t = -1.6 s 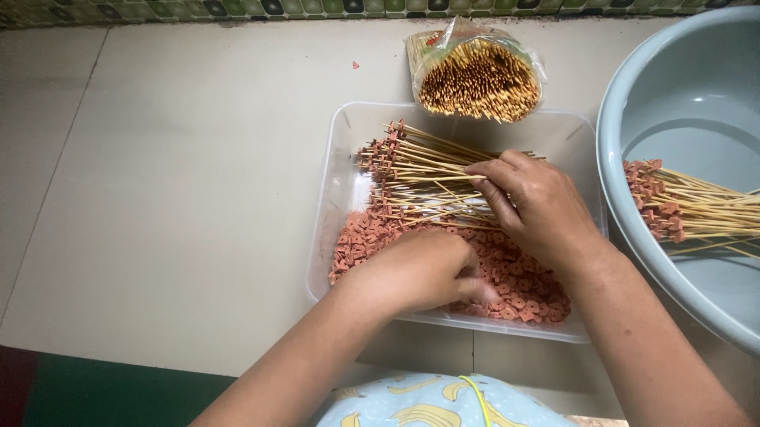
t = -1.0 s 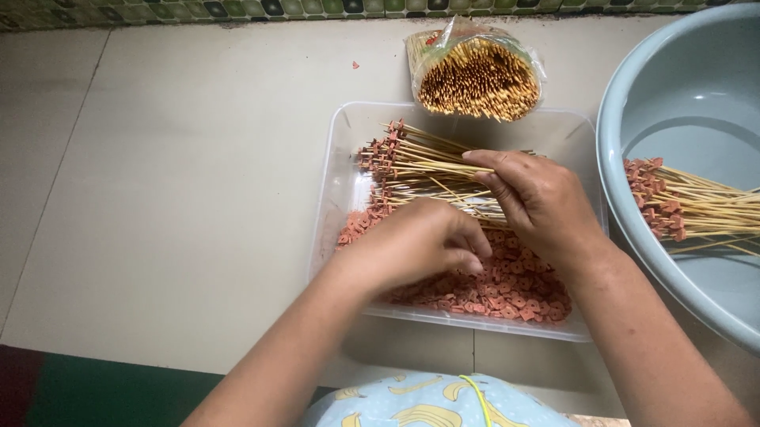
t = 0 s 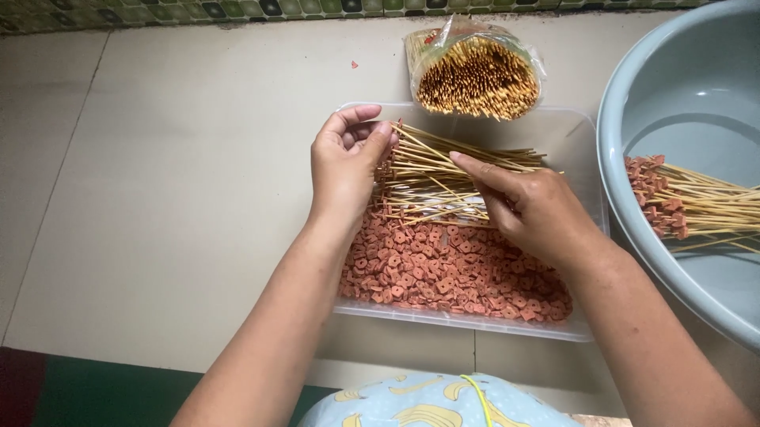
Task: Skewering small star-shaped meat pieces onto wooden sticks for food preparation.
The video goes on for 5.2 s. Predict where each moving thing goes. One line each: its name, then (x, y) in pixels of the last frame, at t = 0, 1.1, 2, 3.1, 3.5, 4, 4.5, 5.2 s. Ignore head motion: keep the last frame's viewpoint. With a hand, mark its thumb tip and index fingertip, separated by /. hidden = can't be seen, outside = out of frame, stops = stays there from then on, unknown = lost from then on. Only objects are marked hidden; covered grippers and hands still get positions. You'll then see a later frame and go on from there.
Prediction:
left hand: (384, 127)/(374, 110) (398, 140)/(404, 117) (395, 140)/(393, 105) (427, 162)/(438, 148) (434, 157)/(448, 150) (433, 156)/(446, 151) (432, 160)/(442, 157) (487, 110)/(483, 103)
right hand: (490, 185)/(461, 167) (493, 180)/(465, 159) (516, 178)/(483, 176) (516, 178)/(490, 171) (515, 173)/(491, 175) (506, 183)/(489, 190) (498, 187)/(484, 196) (487, 198)/(475, 204)

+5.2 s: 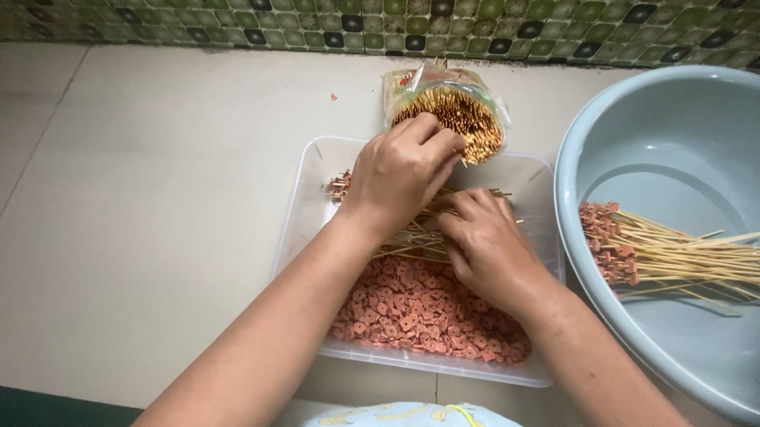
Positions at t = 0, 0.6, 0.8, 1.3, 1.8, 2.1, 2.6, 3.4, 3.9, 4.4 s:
wooden skewer: hidden hidden hidden (462, 149) (430, 123) (382, 161) (426, 184) (419, 194) stops
left hand: (451, 151)/(447, 145) (448, 153)/(441, 152) (448, 148)/(436, 147) (434, 138)/(449, 151) (377, 79)/(363, 51) (269, 108)/(294, 79) (392, 186)/(405, 175) (429, 337)/(423, 318) (410, 319)/(420, 326) (411, 317)/(427, 316)
right hand: (452, 233)/(441, 238) (452, 232)/(438, 233) (451, 231)/(436, 231) (455, 226)/(440, 228) (470, 205)/(447, 187) (490, 192)/(483, 155) (460, 218)/(441, 189) (454, 224)/(436, 195) stops

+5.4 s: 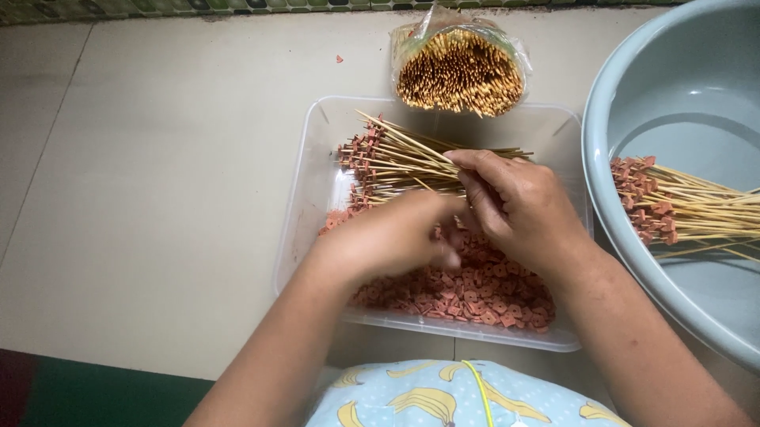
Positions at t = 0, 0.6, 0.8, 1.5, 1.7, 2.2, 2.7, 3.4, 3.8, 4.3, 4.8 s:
wooden skewer: (435, 152) (437, 145) (438, 146) (441, 152) (443, 152) (446, 155) (450, 150) (456, 152) hidden hidden hidden
left hand: (445, 265)/(460, 239) (373, 114)/(357, 80) (368, 112)/(348, 79) (380, 108)/(363, 70) (383, 113)/(370, 77) (378, 116)/(369, 83) (379, 120)/(378, 80) (377, 118)/(372, 86) (437, 126)/(442, 92) (426, 81)/(426, 79) (420, 85)/(420, 73)
right hand: (470, 186)/(453, 154) (474, 185)/(445, 143) (477, 186)/(444, 147) (480, 189)/(445, 147) (479, 188)/(446, 147) (478, 184)/(456, 153) (487, 183)/(462, 151) (496, 177)/(476, 175) (484, 194)/(474, 168) (478, 191)/(469, 167) (476, 196)/(464, 172)

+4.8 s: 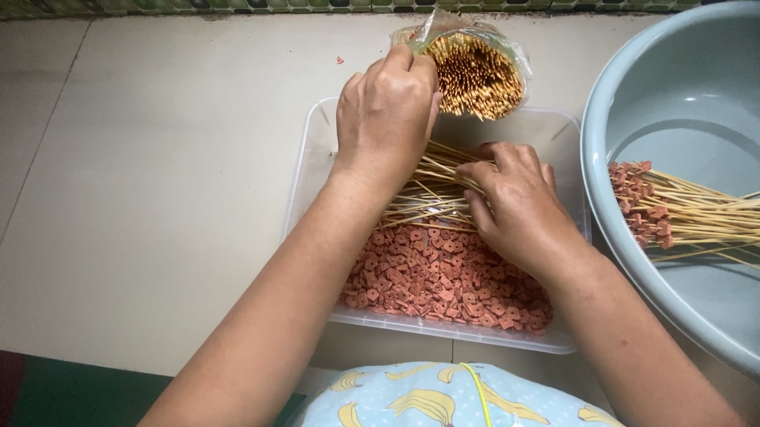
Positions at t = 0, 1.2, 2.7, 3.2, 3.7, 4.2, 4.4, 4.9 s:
wooden skewer: hidden hidden (418, 152) (429, 137) (427, 140) (425, 142) (426, 142) (434, 131)
left hand: (421, 87)/(422, 75) (428, 53)/(425, 37) (324, 120)/(337, 108) (433, 257)/(398, 245) (433, 306)/(402, 285) (399, 287)/(407, 289) (404, 277)/(419, 282) (384, 102)/(381, 76)
right hand: (475, 197)/(464, 174) (474, 199)/(461, 176) (477, 187)/(460, 160) (483, 180)/(465, 156) (478, 181)/(464, 160) (479, 184)/(462, 162) (481, 184)/(461, 155) (487, 183)/(454, 135)

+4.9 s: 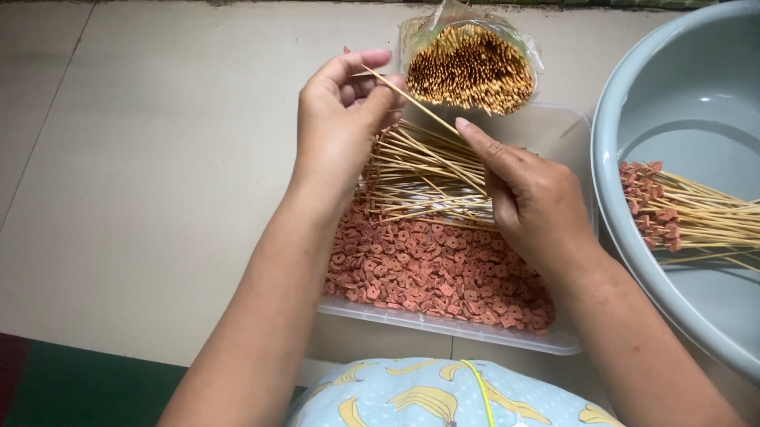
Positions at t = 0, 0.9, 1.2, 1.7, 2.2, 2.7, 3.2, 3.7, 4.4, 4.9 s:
wooden skewer: (439, 120) (445, 125) (448, 127) (451, 131) (447, 138) hidden hidden hidden hidden hidden
small pink meat piece: hidden hidden (386, 80) (391, 89) (378, 95) hidden hidden hidden hidden hidden
left hand: (389, 88)/(385, 61) (379, 84)/(374, 63) (378, 84)/(376, 71) (381, 96)/(386, 81) (364, 101)/(369, 92) (386, 97)/(391, 82) (421, 55)/(426, 37) (427, 46)/(426, 47) (492, 12)/(484, 3) (454, 49)/(453, 44)
right hand: (493, 175)/(461, 124) (506, 180)/(466, 130) (505, 177)/(469, 131) (503, 178)/(466, 133) (500, 173)/(482, 166) (504, 175)/(485, 153) (498, 174)/(482, 153) (496, 176)/(481, 156) (497, 171)/(483, 147) (495, 171)/(479, 147)

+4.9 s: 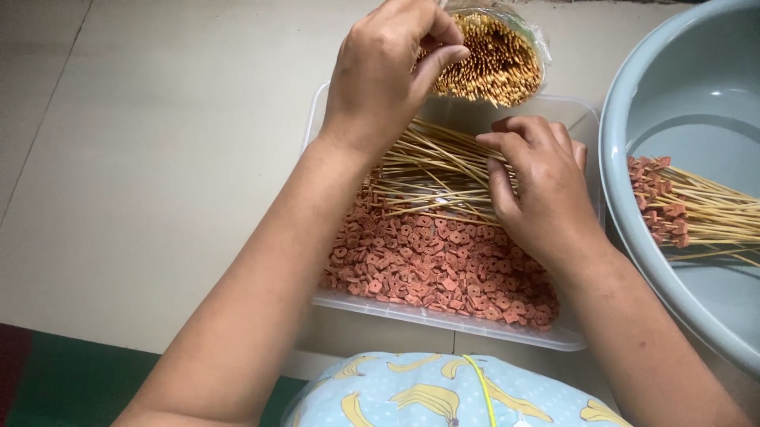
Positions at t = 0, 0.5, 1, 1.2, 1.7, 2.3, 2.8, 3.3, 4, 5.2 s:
wooden skewer: hidden hidden (433, 147) (433, 160) (438, 158) (435, 159) (434, 162) (432, 166) (436, 135) (440, 146)
right hand: (497, 166)/(482, 141) (498, 158)/(489, 121) (468, 183)/(453, 162) (466, 192)/(450, 169) (473, 189)/(456, 165) (469, 190)/(454, 166) (467, 193)/(452, 169) (468, 196)/(451, 171) (483, 180)/(443, 138) (487, 186)/(450, 148)

